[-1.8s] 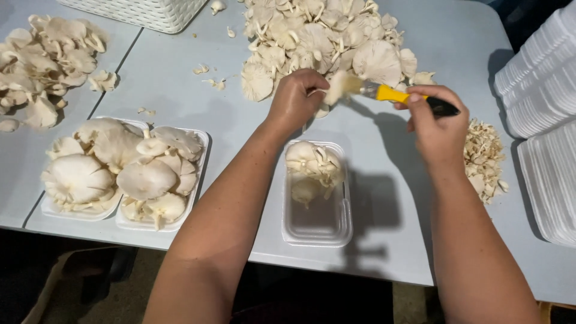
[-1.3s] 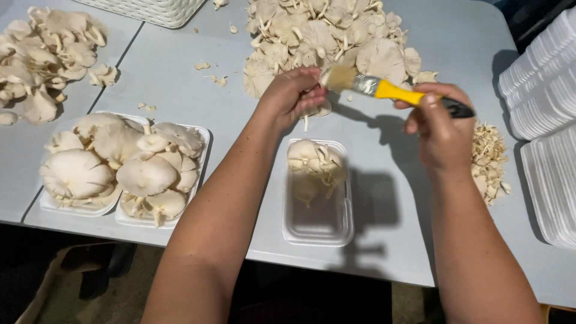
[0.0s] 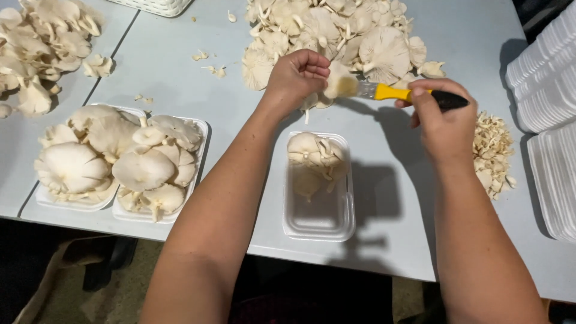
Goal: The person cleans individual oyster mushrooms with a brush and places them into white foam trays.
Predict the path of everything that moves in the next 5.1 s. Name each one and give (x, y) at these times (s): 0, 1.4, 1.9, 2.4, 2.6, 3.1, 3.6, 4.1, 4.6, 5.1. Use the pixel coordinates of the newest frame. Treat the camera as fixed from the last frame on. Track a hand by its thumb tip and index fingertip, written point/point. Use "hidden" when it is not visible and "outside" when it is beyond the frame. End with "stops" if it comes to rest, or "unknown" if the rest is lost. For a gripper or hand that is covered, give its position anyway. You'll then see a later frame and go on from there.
yellow-handled brush: (398, 94) (408, 88) (397, 85) (394, 87) (406, 85) (428, 74) (432, 79) (425, 83) (421, 86) (416, 86)
medium oyster mushroom: (338, 79) (350, 78) (325, 71) (324, 73) (331, 76) (334, 81) (330, 78) (327, 112) (325, 148) (322, 187)
left hand: (326, 84)/(328, 68) (333, 89)/(349, 69) (318, 63)/(328, 66) (319, 64)/(327, 70) (320, 63)/(324, 69) (321, 91)/(336, 73) (321, 86)/(334, 58) (327, 175)/(320, 181) (327, 212)/(325, 221) (303, 104)/(318, 101)
right hand: (418, 87)/(411, 87) (434, 80)/(421, 84) (422, 84)/(415, 82) (421, 85)/(412, 84) (426, 81)/(419, 81) (457, 72)/(447, 72) (458, 77)/(448, 75) (449, 79)/(441, 79) (441, 80)/(433, 80) (437, 78)/(429, 78)

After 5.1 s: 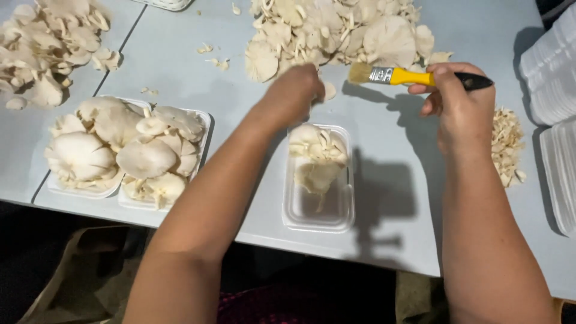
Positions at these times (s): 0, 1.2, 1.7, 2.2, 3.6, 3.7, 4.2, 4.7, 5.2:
yellow-handled brush: (418, 77) (399, 83) (395, 80) (406, 75) stops
small oyster mushroom: hidden (323, 83) (320, 87) (321, 80) (314, 166) (311, 172) stops
left hand: (305, 99)/(319, 95) (314, 79)/(320, 72) (312, 68)/(307, 79) (307, 62)/(302, 74) (309, 178)/(310, 183) (296, 174)/(302, 182) (309, 100)/(319, 102) (308, 94)/(321, 89) (307, 85)/(307, 75)
right hand: (439, 69)/(431, 70) (424, 74)/(416, 76) (425, 75)/(414, 75) (433, 70)/(423, 71) (428, 72)/(420, 75) (427, 72)/(419, 75) (429, 71)/(422, 73) (423, 73)/(415, 76) (427, 73)/(420, 74)

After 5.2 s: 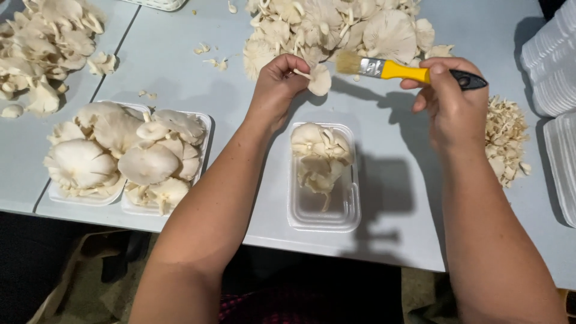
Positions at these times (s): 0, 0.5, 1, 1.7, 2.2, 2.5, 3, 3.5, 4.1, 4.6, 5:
yellow-handled brush: (407, 73) (402, 75) (412, 73) (413, 74) (407, 72) (390, 83) (415, 72) (415, 73) (414, 72) (410, 74) (408, 74)
small oyster mushroom: (319, 81) (322, 86) (319, 86) (316, 80) (314, 84) (313, 88) (333, 158) hidden hidden hidden hidden
left hand: (307, 82)/(306, 73) (310, 85)/(307, 77) (314, 75)/(316, 69) (305, 70)/(311, 65) (307, 67)/(303, 74) (310, 65)/(301, 76) (341, 173)/(341, 170) (334, 164)/(335, 164) (270, 49)/(281, 47) (294, 43)/(288, 42) (285, 46)/(297, 40)
right hand: (430, 66)/(422, 68) (428, 67)/(418, 68) (437, 64)/(427, 66) (436, 67)/(427, 67) (436, 64)/(425, 66) (414, 74)/(406, 75) (439, 63)/(431, 65) (437, 63)/(430, 66) (431, 62)/(427, 64) (425, 65)/(423, 66) (425, 66)/(421, 66)

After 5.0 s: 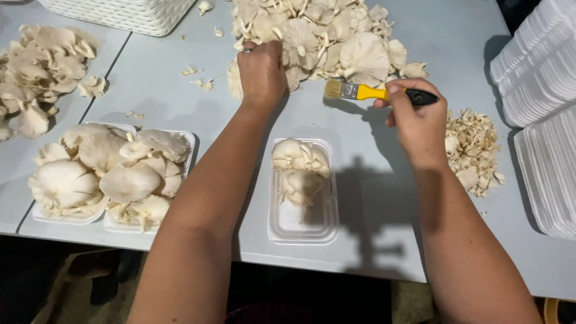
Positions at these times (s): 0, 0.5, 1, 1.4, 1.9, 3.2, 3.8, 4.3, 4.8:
yellow-handled brush: (378, 94) (366, 94) (373, 95) (378, 97) (384, 94) (386, 92) (375, 93) (365, 97) (367, 97)
tiny oyster mushroom: hidden (303, 80) (310, 96) (307, 99) hidden (319, 219) stops
broad fan-shaped oyster mushroom: (236, 79) (236, 79) (236, 79) (236, 79) (236, 79) (248, 83) (297, 99) (306, 104) (302, 96)
left hand: (266, 69)/(278, 63) (300, 91)/(304, 81) (301, 98)/(308, 84) (290, 98)/(307, 95) (348, 217)/(346, 225) (237, 87)/(232, 68) (304, 103)/(298, 97) (295, 85)/(305, 81) (289, 81)/(295, 76)
right hand: (392, 85)/(390, 86) (392, 87)/(385, 86) (397, 86)/(389, 86) (397, 88)/(391, 89) (403, 84)/(397, 86) (405, 83)/(398, 84) (397, 86)/(390, 88) (388, 90)/(381, 89) (390, 91)/(383, 90)

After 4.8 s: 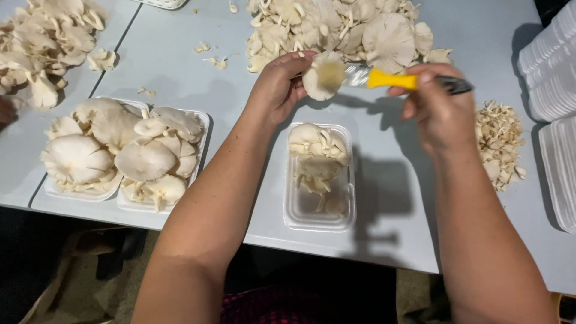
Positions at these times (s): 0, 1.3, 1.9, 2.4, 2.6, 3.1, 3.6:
yellow-handled brush: (393, 81) (397, 79) (427, 69) (422, 71) (420, 73) stops
broad fan-shaped oyster mushroom: (322, 77) (327, 82) (344, 123) (325, 161) (322, 165) (325, 163) (326, 159)
left hand: (309, 61)/(316, 57) (307, 81)/(313, 75) (324, 119)/(357, 104) (310, 159)/(320, 151) (313, 181)/(316, 172) (324, 184)/(326, 182) (319, 168)/(323, 159)
right hand: (419, 75)/(411, 74) (426, 70)/(417, 72) (453, 64)/(442, 65) (447, 63)/(437, 66) (443, 65)/(435, 67) stops

